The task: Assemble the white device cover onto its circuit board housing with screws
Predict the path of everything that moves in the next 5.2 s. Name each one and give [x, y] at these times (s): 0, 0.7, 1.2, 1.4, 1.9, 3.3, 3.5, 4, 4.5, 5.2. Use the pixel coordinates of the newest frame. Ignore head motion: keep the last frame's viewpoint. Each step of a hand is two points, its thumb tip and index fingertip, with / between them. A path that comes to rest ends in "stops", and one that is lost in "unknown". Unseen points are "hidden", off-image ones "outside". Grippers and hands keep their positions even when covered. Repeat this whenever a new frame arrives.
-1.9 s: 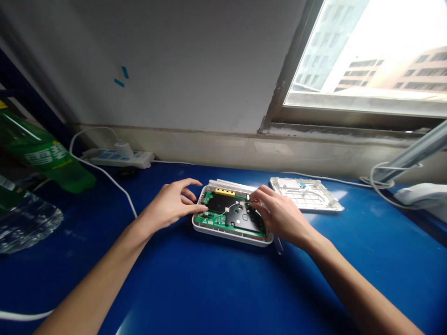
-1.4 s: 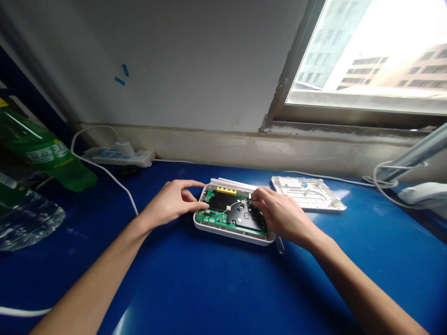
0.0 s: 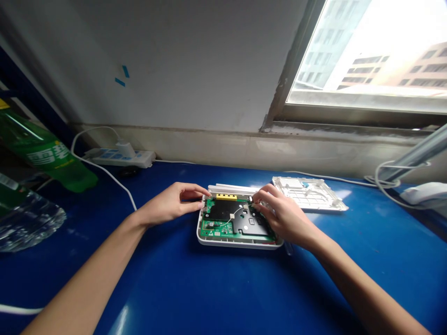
left hand: [207, 206]/[213, 197] [209, 210]/[210, 195] [211, 213]/[211, 195] [210, 210]/[212, 194] [210, 199]/[210, 190] [218, 219]/[218, 189] [218, 218]/[218, 188] [216, 218]/[215, 180] [214, 222]/[214, 186] [250, 210]/[253, 203]
right hand: [257, 203]/[254, 205] [257, 204]/[255, 205] [257, 205]/[256, 206] [258, 203]/[258, 206] [254, 206]/[254, 207] [255, 205]/[253, 190] [255, 205]/[254, 191] [254, 205]/[257, 191] [266, 198]/[262, 192] [306, 184]/[307, 177]

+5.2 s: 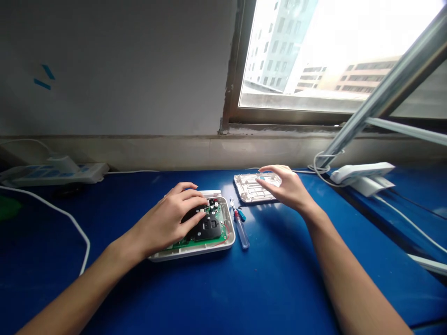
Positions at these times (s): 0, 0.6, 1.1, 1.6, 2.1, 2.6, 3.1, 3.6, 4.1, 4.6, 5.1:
white device housing: [194, 229] [193, 229] [195, 227] [182, 236] stops
green circuit board: [197, 226] [193, 226] [197, 226] [174, 238] stops
white perforated device cover: [259, 188] [261, 192] [257, 177] [207, 186] [154, 191] [166, 203] [161, 193] [168, 204] [167, 202] [173, 212] [170, 219]
blue fiber cable connector: [242, 215] [242, 215] hidden hidden hidden hidden [220, 206] [217, 197] [209, 198] [203, 198] [202, 204]
left hand: [205, 212]/[210, 204] [232, 216]/[238, 209] [215, 215]/[220, 201] [189, 233]/[157, 157] [165, 203]/[175, 167] [166, 205]/[163, 162] [131, 179]/[141, 161] [143, 197]/[145, 163] [147, 189]/[147, 157] [156, 197]/[159, 168] [156, 195]/[162, 170]
right hand: [258, 180]/[260, 173] [279, 181]/[278, 176] [268, 177]/[264, 171] [223, 187]/[223, 181] [229, 193]/[233, 193] [230, 205]/[238, 211] [224, 202]/[218, 199] [218, 202]/[220, 201] [217, 200]/[215, 200] [215, 202]/[214, 203] [214, 206]/[213, 212]

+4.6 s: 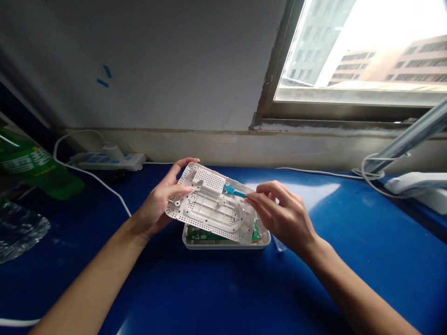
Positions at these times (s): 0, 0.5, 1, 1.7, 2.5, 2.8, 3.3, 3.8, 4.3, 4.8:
white device housing: [226, 238] [226, 238] [226, 238] [226, 238] [226, 238] [226, 238] [285, 266] [225, 246] [213, 222] [213, 222]
green circuit board: [213, 237] [213, 237] [213, 237] [213, 237] [213, 237] [213, 237] [282, 261] [228, 251] [213, 223] [213, 223]
white perforated device cover: [212, 204] [210, 210] [210, 212] [223, 215] [230, 224] [229, 224] [221, 219] [195, 209] [200, 194] [176, 191]
blue fiber cable connector: [239, 194] [237, 199] [234, 200] [245, 206] [250, 212] [249, 212] [240, 208] [215, 197] [218, 183] [203, 183]
left hand: [195, 187]/[196, 160] [196, 186]/[199, 162] [202, 190]/[202, 167] [210, 192]/[211, 171] [213, 198]/[214, 178] [212, 198]/[214, 178] [204, 196]/[208, 176] [176, 180]/[185, 165] [175, 180]/[179, 161] [167, 174]/[176, 158]
right hand: [250, 198]/[250, 199] [249, 202]/[247, 209] [243, 205]/[240, 215] [269, 178]/[266, 184] [264, 184]/[261, 193] [257, 190]/[256, 200] [282, 226]/[276, 209] [237, 204]/[228, 202] [244, 187]/[236, 178] [263, 196]/[257, 192]

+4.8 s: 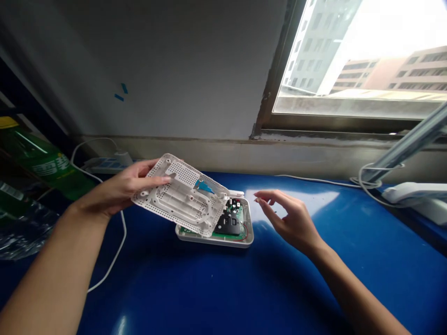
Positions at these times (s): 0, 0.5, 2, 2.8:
white device housing: [215, 223] [215, 223] [212, 235] [214, 237]
white perforated device cover: [182, 195] [215, 191] [214, 215] [215, 216]
left hand: [175, 179]/[182, 165] [189, 193]/[198, 198] [193, 243]/[198, 194] [199, 223]/[201, 192]
right hand: [260, 202]/[256, 197] [241, 221]/[238, 170] [234, 245]/[231, 205] [228, 230]/[222, 206]

